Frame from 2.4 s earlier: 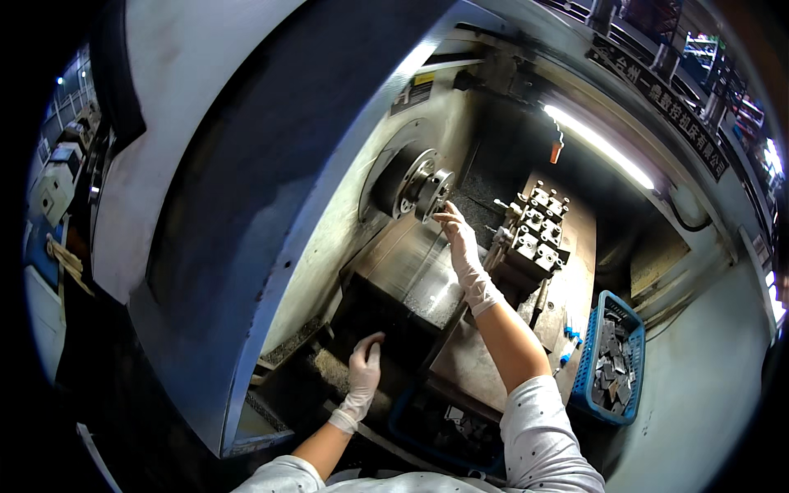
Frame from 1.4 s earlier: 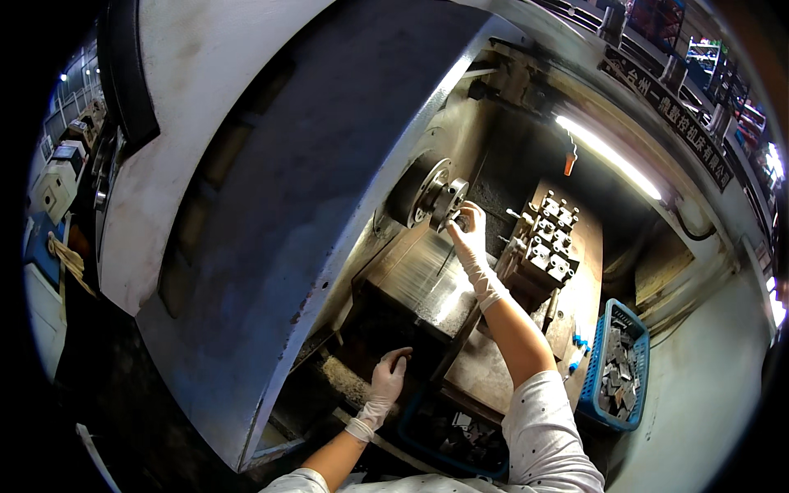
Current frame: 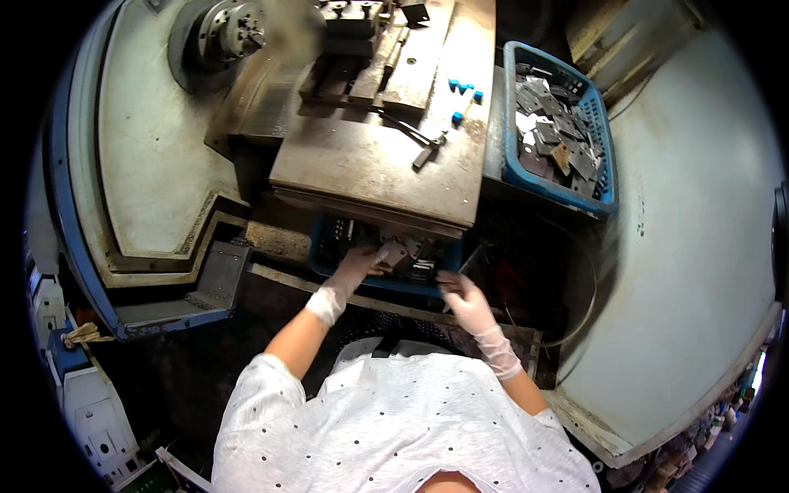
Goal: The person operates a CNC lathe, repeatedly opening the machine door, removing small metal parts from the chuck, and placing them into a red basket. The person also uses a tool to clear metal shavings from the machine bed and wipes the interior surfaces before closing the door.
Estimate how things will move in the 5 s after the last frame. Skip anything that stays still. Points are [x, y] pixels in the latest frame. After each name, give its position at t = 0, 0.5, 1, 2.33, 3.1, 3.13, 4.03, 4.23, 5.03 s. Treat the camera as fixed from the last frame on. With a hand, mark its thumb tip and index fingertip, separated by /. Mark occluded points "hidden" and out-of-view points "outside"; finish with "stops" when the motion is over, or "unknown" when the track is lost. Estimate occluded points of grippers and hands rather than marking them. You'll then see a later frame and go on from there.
flat metal plate blank: [390, 255] [304, 264] [249, 51] [256, 41] [261, 39] [259, 40] [267, 37] [268, 34] [273, 24]
long metal hex key: [260, 70] [260, 70] [260, 70] [260, 70] [280, 8] [279, 20] [276, 54] [286, 56] [291, 52]
round steel lathe chuck with flange: [231, 32] [231, 32] [231, 32] [232, 40] [236, 37] [234, 38] [241, 32] [251, 37] [239, 38]
left hand: [388, 252]/[387, 252] [291, 262]/[314, 261] [248, 57]/[240, 57] [254, 50]/[227, 40] [262, 47]/[243, 39] [262, 47]/[243, 38] [264, 16]/[258, 13] [274, 13]/[273, 17] [265, 13]/[260, 10]
right hand: [445, 288]/[443, 277] [311, 261]/[302, 249] [406, 233]/[400, 218] [248, 109]/[242, 102] [277, 48]/[273, 33] [276, 46]/[272, 27] [266, 59]/[261, 79] [276, 60]/[273, 75] [284, 54]/[285, 63]

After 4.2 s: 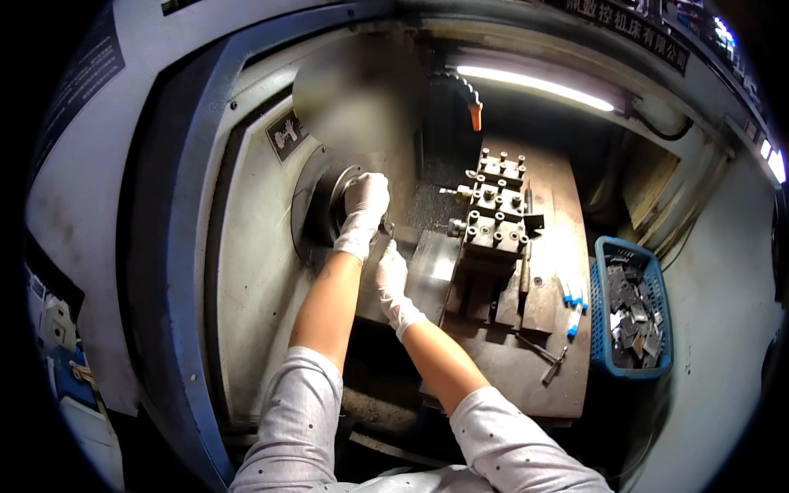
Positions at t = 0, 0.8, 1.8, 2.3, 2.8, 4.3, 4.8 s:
long metal hex key: [392, 237] [395, 231] [390, 224] [440, 281] hidden hidden hidden
round steel lathe chuck with flange: [355, 205] [347, 207] [336, 218] [339, 203] [326, 325] hidden hidden
left hand: [380, 182]/[376, 186] [377, 186]/[369, 178] [367, 196]/[361, 182] [377, 181]/[373, 180] [490, 413]/[450, 391] unknown
right hand: [386, 242]/[376, 252] [391, 235]/[386, 240] [391, 226]/[380, 244] [457, 289]/[451, 303] [504, 386]/[504, 369] unknown

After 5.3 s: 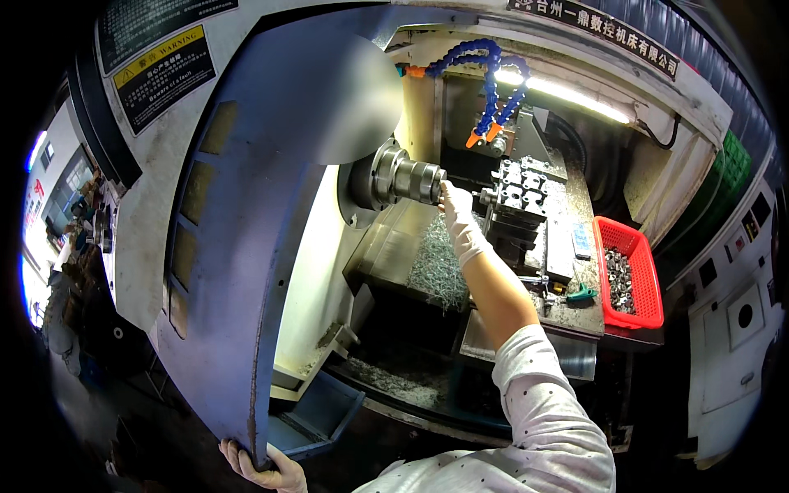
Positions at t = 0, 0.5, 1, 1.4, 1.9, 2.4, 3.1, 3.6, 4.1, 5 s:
small shiny machined fitting: [443, 186] [446, 194] [624, 292] hidden hidden hidden hidden hidden hidden hidden
air blow gun with hose: hidden hidden hidden [605, 403] [612, 375] [453, 207] [590, 291] hidden hidden hidden
small dark metal blank: hidden hidden hidden hidden hidden hidden hidden hidden [494, 397] [440, 170]
left hand: [250, 451]/[230, 449] [248, 444]/[224, 443] [231, 426]/[204, 425] [221, 419]/[192, 413] [241, 425]/[209, 421] [262, 423]/[239, 420] [247, 428]/[220, 424] [228, 424]/[193, 418] [233, 435]/[196, 431] [259, 440]/[235, 442]
right hand: [439, 179]/[438, 188] [442, 181]/[436, 189] [611, 295]/[624, 280] [587, 417]/[610, 402] [596, 398]/[582, 379] [456, 208]/[435, 220] [570, 298]/[557, 293] [538, 392]/[542, 382] [491, 391]/[490, 387] [445, 165]/[445, 163]

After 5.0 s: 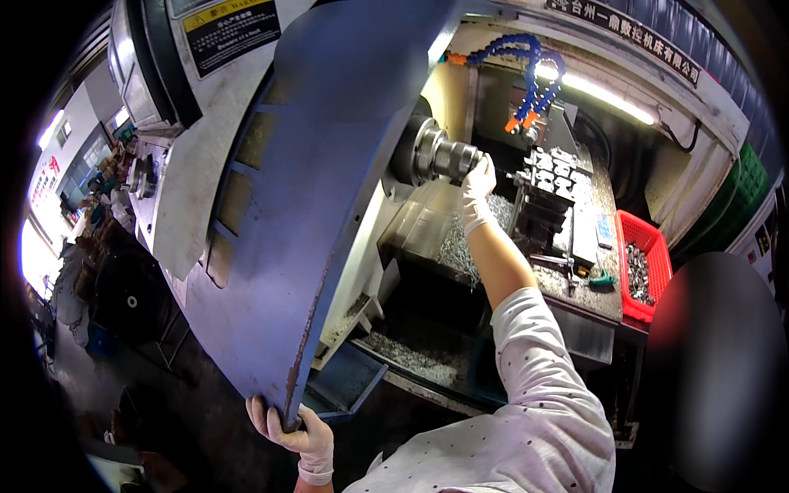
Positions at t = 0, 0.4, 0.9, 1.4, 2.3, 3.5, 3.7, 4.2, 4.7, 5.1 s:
blue sliding lathe door with chipped edge: [302, 210] [299, 223] [286, 219] [286, 219] [286, 219] hidden hidden hidden hidden hidden
left hand: [289, 407]/[266, 408] [290, 431]/[239, 411] [142, 191]/[139, 160] [143, 189]/[140, 157] [400, 457]/[398, 454] unknown
right hand: [484, 157]/[483, 155] [466, 170]/[474, 162] [477, 161]/[490, 163] [477, 163]/[489, 166] [604, 475]/[599, 467] unknown

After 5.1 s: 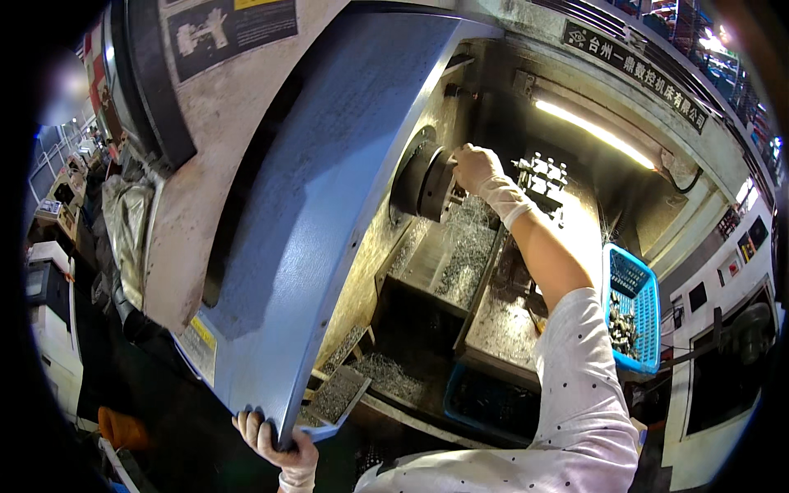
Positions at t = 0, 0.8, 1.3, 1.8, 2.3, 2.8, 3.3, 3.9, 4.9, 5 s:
blue sliding lathe door with grid window and warning labels: [308, 240] [308, 240] [308, 240] [308, 240] [308, 240] [308, 240] [308, 240] [308, 240] [282, 276] [282, 275]
small machined metal casting: [454, 169] [468, 196] [634, 322] hidden hidden hidden hidden hidden hidden hidden
small rough metal casting: hidden hidden hidden hidden [492, 389] [437, 389] [475, 215] [469, 196] [467, 159] [465, 159]
left hand: [285, 431]/[262, 423] [274, 424]/[256, 419] [256, 406]/[228, 402] [249, 400]/[213, 399] [272, 408]/[239, 405] [280, 412]/[255, 410] [285, 416]/[264, 413] [276, 430]/[254, 430] [309, 423]/[293, 422] [311, 423]/[292, 421]
right hand: [453, 166]/[460, 160] [460, 200]/[461, 202] [624, 328]/[630, 318] [479, 403]/[482, 394] [484, 387]/[488, 386] [430, 397]/[433, 388] [478, 206]/[472, 209] [466, 192]/[461, 194] [450, 167]/[468, 172] [448, 165]/[466, 172]

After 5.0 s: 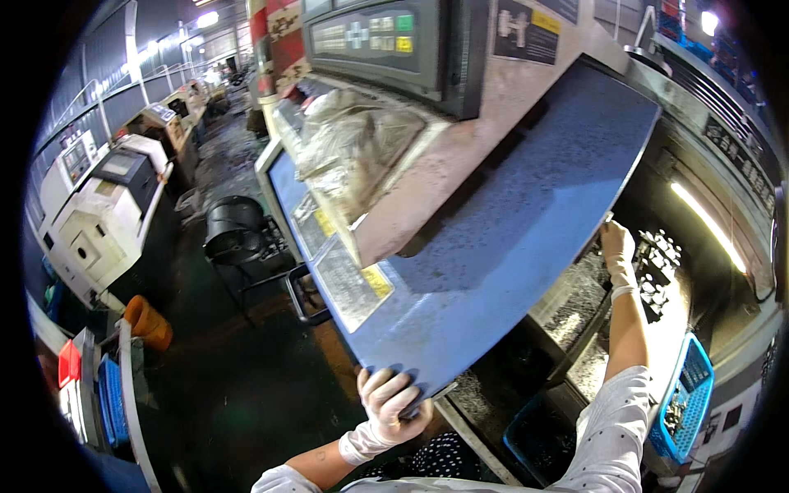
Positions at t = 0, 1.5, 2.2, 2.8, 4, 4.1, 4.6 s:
blue sliding lathe door with grid window and warning labels: [481, 256] [550, 308] [571, 343] [444, 319] hidden hidden hidden
left hand: [418, 398]/[411, 389] [434, 187]/[415, 119] [261, 414]/[226, 391] unknown
right hand: [595, 219]/[606, 230] [453, 471]/[466, 458] outside [332, 464]/[331, 457] [94, 440]/[95, 442] unknown

